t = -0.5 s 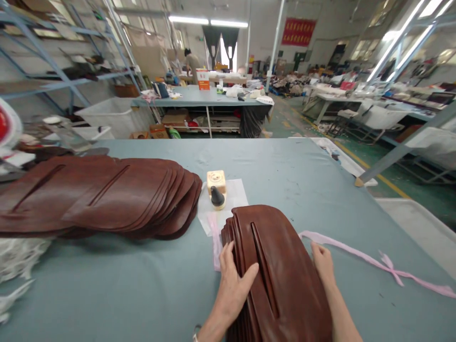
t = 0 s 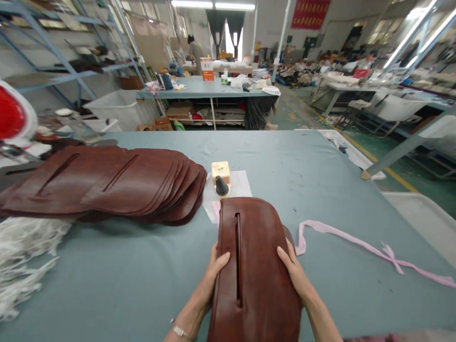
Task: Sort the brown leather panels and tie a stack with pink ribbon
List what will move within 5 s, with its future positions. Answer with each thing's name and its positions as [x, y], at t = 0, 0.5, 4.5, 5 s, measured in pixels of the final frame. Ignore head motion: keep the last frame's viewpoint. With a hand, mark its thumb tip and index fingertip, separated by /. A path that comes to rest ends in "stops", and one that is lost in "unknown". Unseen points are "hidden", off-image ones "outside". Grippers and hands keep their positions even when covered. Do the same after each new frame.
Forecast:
stack of brown leather panels: [254, 268] [259, 270] [243, 267] [243, 267]
stack of brown leather panels: [135, 182] [135, 182] hidden [50, 283]
right hand: [283, 246]/[284, 232] [300, 246]/[292, 238] unknown

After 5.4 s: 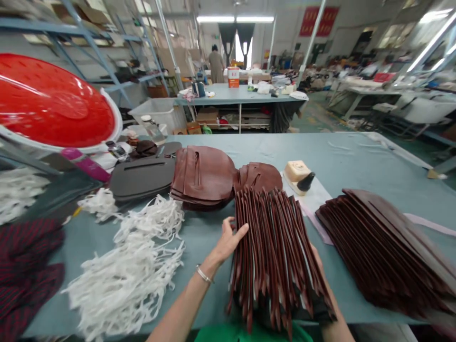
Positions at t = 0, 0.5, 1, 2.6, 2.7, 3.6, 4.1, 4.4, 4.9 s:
stack of brown leather panels: [274, 255] [269, 250] [268, 247] [260, 255] [262, 255] [269, 255] stops
left hand: [245, 226]/[238, 219] [258, 229]/[236, 210] unknown

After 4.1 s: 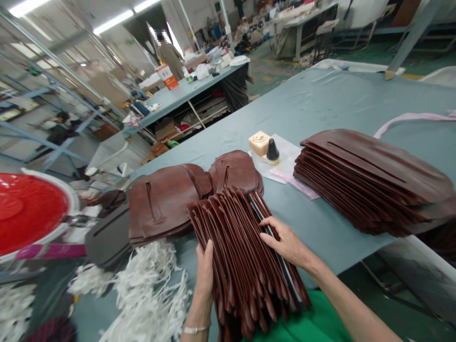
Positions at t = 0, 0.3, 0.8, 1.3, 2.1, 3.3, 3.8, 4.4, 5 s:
stack of brown leather panels: [244, 258] [243, 258] [243, 259] [240, 259] [239, 260] [237, 260] [237, 260] stops
left hand: [209, 239]/[207, 235] [209, 239]/[207, 236] [208, 240]/[206, 236] [206, 243]/[205, 237] [205, 245]/[204, 238] stops
right hand: [264, 234]/[261, 227] [266, 238]/[261, 226] [269, 234]/[257, 219] [262, 234]/[256, 218] [255, 245]/[249, 239] [252, 245]/[245, 233] [248, 243]/[243, 236] [244, 249]/[240, 240] [238, 253]/[239, 245]

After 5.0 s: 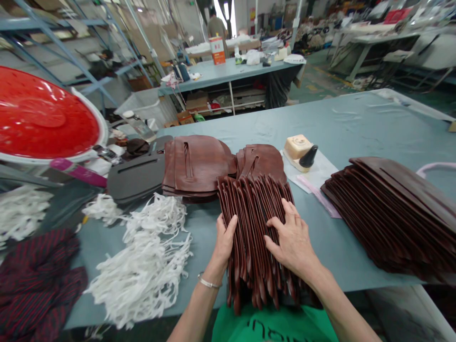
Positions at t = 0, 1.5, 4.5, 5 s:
right hand: [270, 235]/[271, 228] [262, 232]/[258, 225] [244, 233]/[247, 231] [240, 237]/[247, 231]

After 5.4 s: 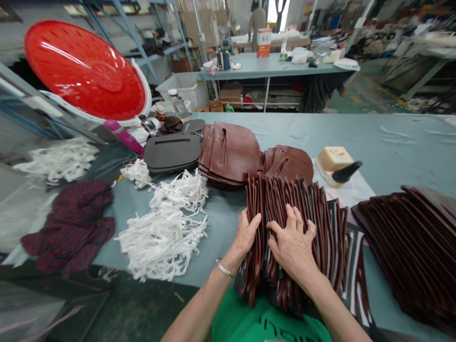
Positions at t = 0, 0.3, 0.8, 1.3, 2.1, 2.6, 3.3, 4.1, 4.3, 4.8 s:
stack of brown leather panels: [292, 239] [291, 241] [292, 244] [288, 243] [286, 242] [283, 242] [284, 246] [276, 242] stops
right hand: [271, 234]/[271, 227] [263, 234]/[273, 227] [268, 236]/[266, 220] [258, 233]/[266, 226] [258, 232]/[268, 226] [260, 235]/[267, 224] [263, 234]/[270, 223] [257, 229]/[270, 224] [261, 233]/[270, 223] [258, 229]/[269, 223]

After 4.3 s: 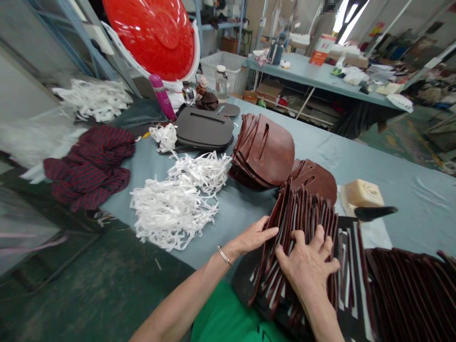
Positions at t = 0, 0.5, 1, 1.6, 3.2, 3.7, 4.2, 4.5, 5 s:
stack of brown leather panels: [303, 261] [305, 262] [311, 263] [315, 263] hidden hidden [326, 280] [343, 282] [338, 251]
single leather panel with grey backing: hidden hidden hidden hidden [286, 246] [219, 226] [221, 222] stops
left hand: [278, 230]/[279, 221] [278, 226]/[282, 223] [294, 241]/[279, 208] [298, 242]/[287, 212] unknown
right hand: [284, 244]/[295, 237] [283, 240]/[295, 238] [300, 243]/[304, 234] [313, 249]/[309, 237] [421, 277]/[418, 294] [289, 228]/[284, 235] [339, 246]/[330, 244] [401, 279]/[390, 282] [330, 222]/[326, 218]

